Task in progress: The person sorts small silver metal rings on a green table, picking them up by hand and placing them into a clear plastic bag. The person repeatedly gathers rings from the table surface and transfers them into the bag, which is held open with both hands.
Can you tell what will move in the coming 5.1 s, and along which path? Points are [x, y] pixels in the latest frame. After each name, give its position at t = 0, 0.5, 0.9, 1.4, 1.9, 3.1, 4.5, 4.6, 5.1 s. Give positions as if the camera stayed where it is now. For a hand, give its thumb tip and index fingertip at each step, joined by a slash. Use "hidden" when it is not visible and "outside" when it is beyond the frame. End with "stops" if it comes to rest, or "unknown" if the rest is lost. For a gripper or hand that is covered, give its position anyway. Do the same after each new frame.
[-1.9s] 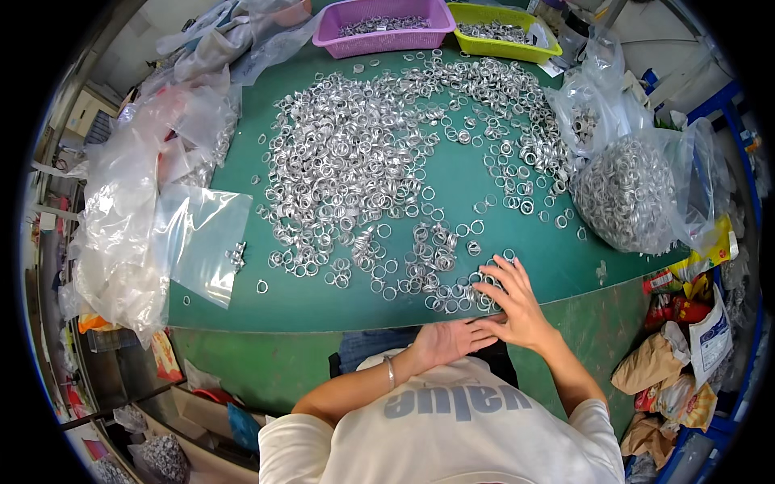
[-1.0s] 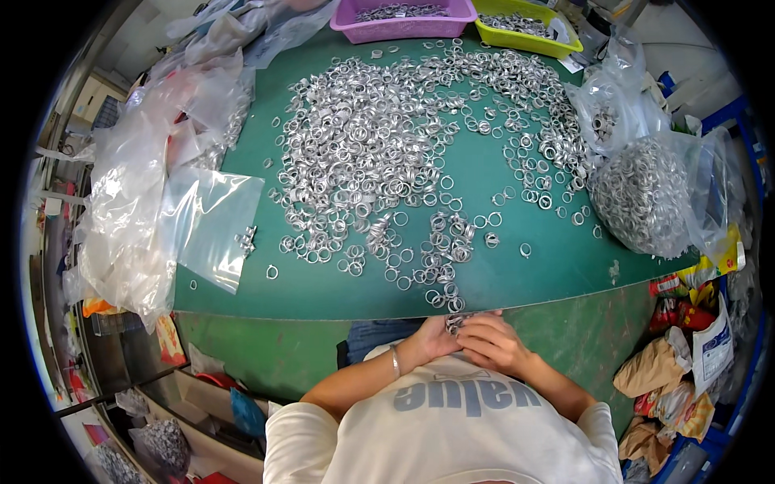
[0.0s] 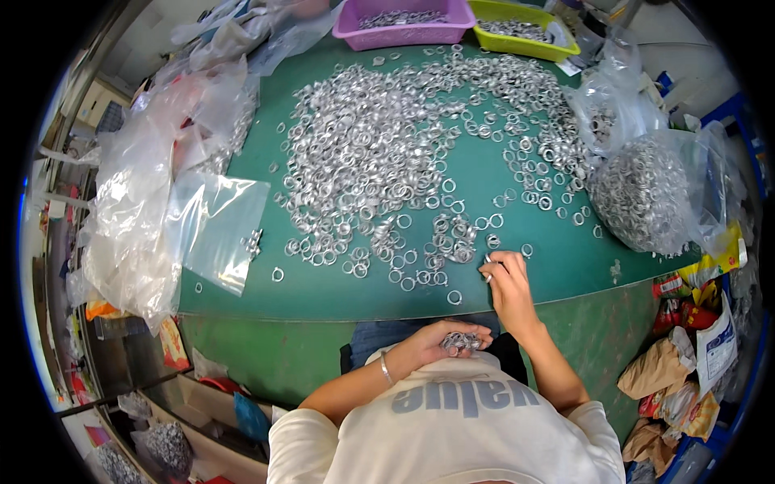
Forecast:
handful of silver rings: [461, 341] [638, 228] hidden hidden hidden hidden hidden hidden hidden
handful of silver rings: [452, 238] [455, 239] [457, 240] [460, 240] [497, 239] [488, 245] stops
left hand: [473, 326]/[485, 334] [660, 200]/[666, 205] [731, 146]/[721, 139] [456, 294]/[444, 247] [489, 268]/[505, 247] [477, 299]/[488, 283] [431, 47]/[434, 47] [430, 47]/[421, 36] [487, 349]/[500, 341]
right hand: [490, 279]/[486, 271] [486, 265]/[482, 245] [486, 255]/[483, 242] [488, 263]/[481, 239] [511, 224]/[510, 205] [474, 205]/[475, 201] [521, 236]/[522, 222] [515, 235]/[516, 220] [502, 259]/[507, 220]

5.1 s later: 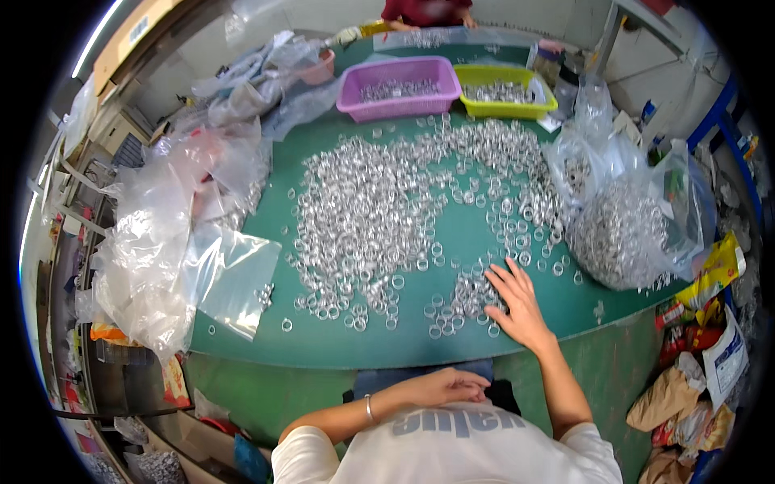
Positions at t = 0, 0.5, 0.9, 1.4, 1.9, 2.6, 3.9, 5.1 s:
handful of silver rings: [473, 295] [472, 300] [468, 352] [461, 374] [454, 371] [460, 373] [454, 372] [452, 379]
left hand: [475, 391]/[489, 384] [474, 351]/[500, 356] [458, 343]/[481, 344] [466, 355]/[487, 357] [453, 351]/[469, 352] [456, 348]/[479, 356] [452, 356]/[469, 360] [454, 359]/[470, 362]
right hand: [488, 311]/[490, 276] [481, 341]/[483, 306] [467, 381]/[465, 363] [463, 312]/[464, 291] [469, 377]/[468, 361] [465, 341]/[459, 314] [526, 293]/[524, 294] [663, 271]/[660, 277]

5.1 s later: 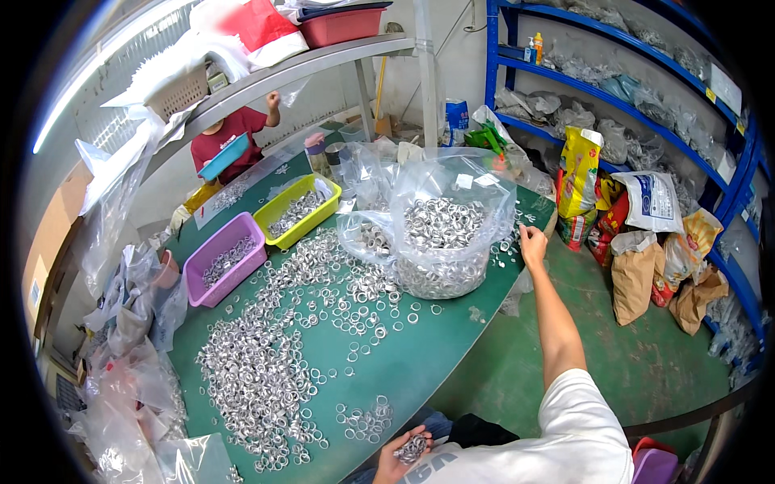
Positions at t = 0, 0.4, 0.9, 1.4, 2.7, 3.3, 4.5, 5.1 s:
handful of silver rings: [412, 449] [400, 423] hidden hidden hidden hidden hidden hidden
handful of silver rings: [366, 420] [366, 420] [366, 420] [366, 420] [367, 386] [365, 388] [360, 395] [393, 423]
left hand: [403, 434]/[418, 427] [397, 404]/[410, 392] [410, 157]/[415, 162] [393, 432]/[366, 407] [385, 384]/[379, 368] [380, 369]/[375, 360] [421, 435]/[437, 427] [393, 426]/[412, 416]
right hand: [520, 226]/[522, 232] [494, 277]/[498, 268] [474, 281]/[484, 269] [437, 354]/[432, 330] [401, 341]/[388, 333] [391, 359]/[388, 356] [375, 388]/[357, 372] [424, 448]/[405, 439]

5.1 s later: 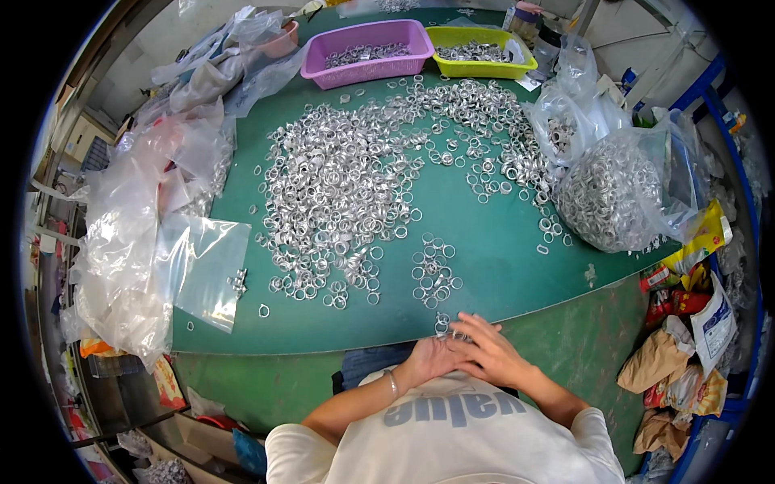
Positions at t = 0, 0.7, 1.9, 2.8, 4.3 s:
handful of silver rings: [451, 317] [445, 346] [443, 343] [438, 343] [454, 359]
left hand: [444, 318]/[473, 323] [447, 332]/[462, 329] [438, 321]/[460, 324] [440, 325]/[463, 326] [461, 341]/[471, 348]
right hand: [460, 363]/[454, 344] [453, 325]/[443, 302] [459, 368]/[449, 347] [444, 349]/[425, 322] [486, 327]/[461, 327]

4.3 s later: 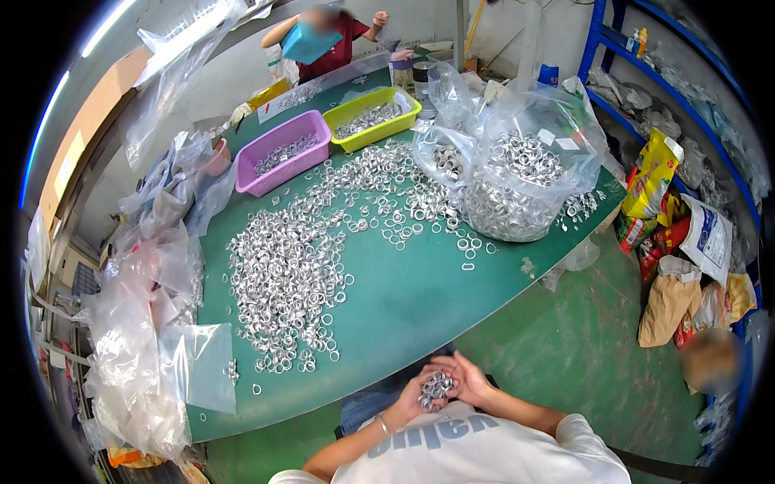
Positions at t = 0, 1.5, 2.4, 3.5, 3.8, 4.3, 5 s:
handful of silver rings: [436, 390] [547, 133] hidden hidden hidden hidden hidden
small cluster of silver rings: hidden hidden [320, 288] [362, 294] [369, 289] stops
left hand: [436, 372]/[447, 375] [543, 81]/[542, 89] [333, 350]/[313, 332] [306, 335]/[304, 326] [307, 334]/[303, 327] [286, 320]/[287, 316] [256, 263]/[251, 267]
right hand: [455, 353]/[434, 360] [569, 141]/[561, 116] [326, 302]/[309, 289] [366, 291]/[358, 279] [312, 236]/[307, 223] [311, 234]/[315, 227] [306, 209]/[310, 208]

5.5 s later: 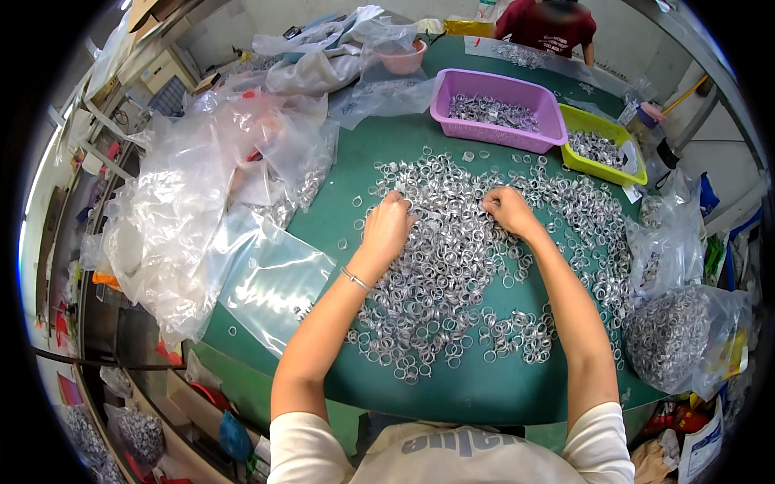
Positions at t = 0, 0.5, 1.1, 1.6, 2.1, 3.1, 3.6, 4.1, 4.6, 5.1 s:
handful of silver rings: hidden hidden [397, 228] [409, 235] [423, 241] [517, 360] [599, 316] [642, 260] hidden hidden
left hand: [413, 219]/[407, 210] [418, 212]/[413, 205] [411, 204]/[411, 214] [430, 232]/[427, 220] [435, 228]/[438, 233] [515, 340]/[530, 333] [549, 377]/[567, 350] [516, 358]/[525, 330] [528, 258]/[529, 231] [511, 316]/[520, 295]
right hand: [486, 202]/[487, 203] [455, 202]/[457, 202] [458, 193]/[459, 198] [478, 183]/[480, 178] [482, 187]/[483, 185] [504, 357]/[514, 339] [615, 302]/[610, 293] [648, 248]/[646, 244] [544, 268]/[552, 245] [542, 327]/[542, 310]

